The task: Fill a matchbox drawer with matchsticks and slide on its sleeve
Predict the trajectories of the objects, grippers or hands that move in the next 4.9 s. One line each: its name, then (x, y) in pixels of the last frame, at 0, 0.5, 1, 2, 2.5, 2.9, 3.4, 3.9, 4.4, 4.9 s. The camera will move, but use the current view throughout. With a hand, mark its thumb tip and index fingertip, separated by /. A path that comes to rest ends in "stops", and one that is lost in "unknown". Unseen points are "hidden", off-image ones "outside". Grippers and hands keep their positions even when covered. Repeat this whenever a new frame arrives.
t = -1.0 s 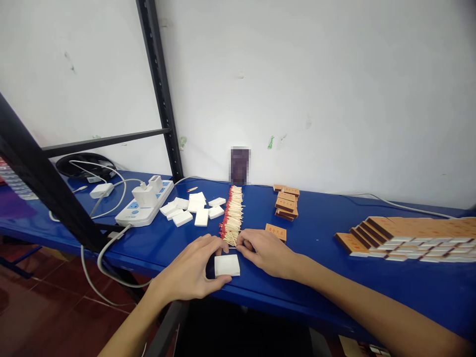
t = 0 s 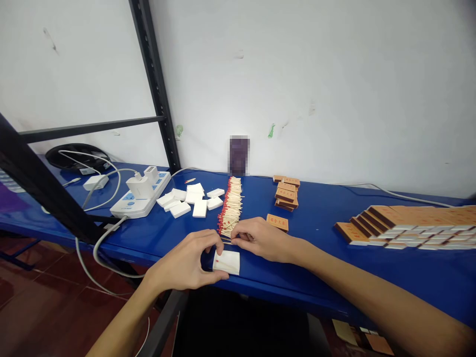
white matchbox drawer: (227, 262) (226, 261) (225, 255) (228, 255) (230, 254) (231, 252) (231, 253) (230, 258) (229, 250) (225, 256)
red-tipped matchstick: (228, 243) (227, 246) (227, 250) (228, 261) hidden hidden hidden hidden hidden hidden
red-tipped matchstick: hidden hidden hidden hidden hidden (233, 238) (233, 242) (232, 243) (231, 253) hidden
left hand: (226, 275)/(219, 259) (228, 271)/(213, 260) (217, 263)/(218, 252) (222, 265)/(222, 256) (227, 266)/(227, 249) (227, 263)/(230, 250) (228, 265)/(227, 249) (223, 271)/(225, 257) (226, 261)/(224, 248) (218, 267)/(225, 254)
right hand: (233, 241)/(234, 247) (236, 244)/(236, 246) (240, 253)/(241, 254) (241, 236)/(241, 239) (247, 237)/(247, 242) (246, 233)/(246, 238) (245, 241)/(246, 245) (245, 241)/(249, 246) (245, 251)/(246, 253) (239, 239)/(240, 243)

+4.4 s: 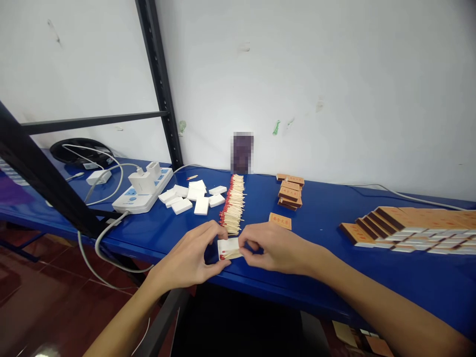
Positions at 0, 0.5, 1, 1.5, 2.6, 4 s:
left hand: (226, 260)/(225, 246) (217, 265)/(225, 252) (224, 261)/(227, 245) (223, 263)/(226, 247) (222, 260)/(230, 243) (227, 260)/(223, 258)
right hand: (246, 250)/(247, 252) (240, 238)/(240, 241) (240, 238)/(241, 241) (235, 237)/(235, 240) (238, 232)/(236, 236) (241, 236)/(239, 239)

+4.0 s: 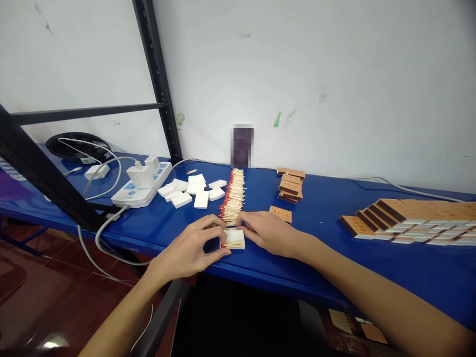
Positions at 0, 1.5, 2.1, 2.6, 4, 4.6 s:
left hand: (229, 251)/(225, 249) (228, 258)/(229, 243) (228, 246)/(214, 232) (228, 255)/(214, 240) (230, 249)/(220, 239) (228, 251)/(227, 238)
right hand: (243, 228)/(241, 231) (243, 230)/(244, 234) (242, 226)/(242, 229) (242, 225)/(244, 229) (239, 230)/(244, 236) (235, 243)/(233, 245)

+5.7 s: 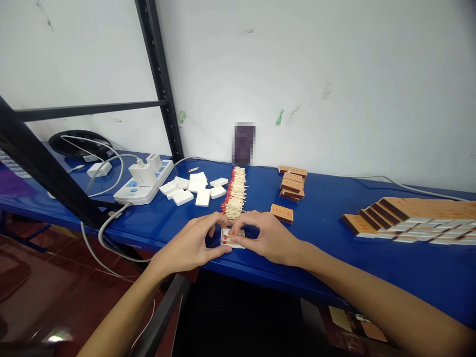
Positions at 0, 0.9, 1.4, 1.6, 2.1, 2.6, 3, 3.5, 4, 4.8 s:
left hand: (231, 249)/(230, 230) (227, 246)/(223, 233) (224, 241)/(223, 227) (225, 245)/(226, 230) (222, 245)/(227, 231) (225, 240)/(224, 224) (227, 247)/(228, 230) (228, 242)/(227, 226) (224, 252)/(228, 233) (224, 247)/(227, 231)
right hand: (232, 237)/(234, 239) (242, 222)/(243, 226) (239, 222)/(239, 226) (241, 219)/(240, 222) (241, 221)/(241, 225) (237, 224)/(240, 229) (242, 219)/(244, 222) (239, 222)/(241, 225) (239, 226)/(239, 229) (239, 219)/(240, 224)

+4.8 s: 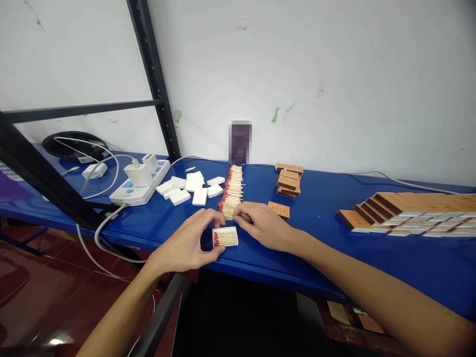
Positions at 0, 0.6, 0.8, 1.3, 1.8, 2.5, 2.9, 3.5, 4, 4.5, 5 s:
left hand: (220, 246)/(223, 230) (220, 247)/(224, 231) (220, 245)/(224, 229) (219, 240)/(223, 224) (220, 242)/(225, 227) (221, 239)/(224, 223) (222, 240)/(226, 221) (222, 241)/(227, 223) (222, 242)/(226, 230) (222, 243)/(226, 218) (221, 248)/(227, 230)
right hand: (236, 218)/(236, 223) (233, 221)/(233, 223) (236, 219)/(237, 223) (234, 229)/(236, 231) (238, 216)/(237, 219) (236, 220)/(236, 221) (235, 228)/(235, 229) (237, 224)/(224, 226) (242, 229)/(232, 231) (237, 236)/(227, 237) (238, 222)/(233, 223)

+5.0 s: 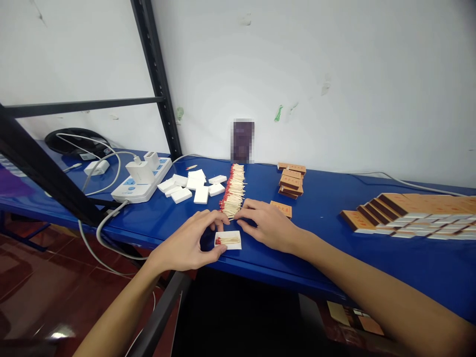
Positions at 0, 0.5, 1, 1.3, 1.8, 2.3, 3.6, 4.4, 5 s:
white matchbox drawer: (228, 240) (227, 232) (225, 228) (227, 231) (226, 233) (224, 227) (225, 228) (228, 233) (224, 226)
left hand: (222, 246)/(229, 229) (222, 241)/(228, 225) (222, 237)/(227, 217) (222, 238)/(227, 220) (222, 242)/(227, 223) (218, 234)/(228, 215) (221, 235)/(227, 215) (222, 242)/(229, 223) (220, 233)/(225, 214)

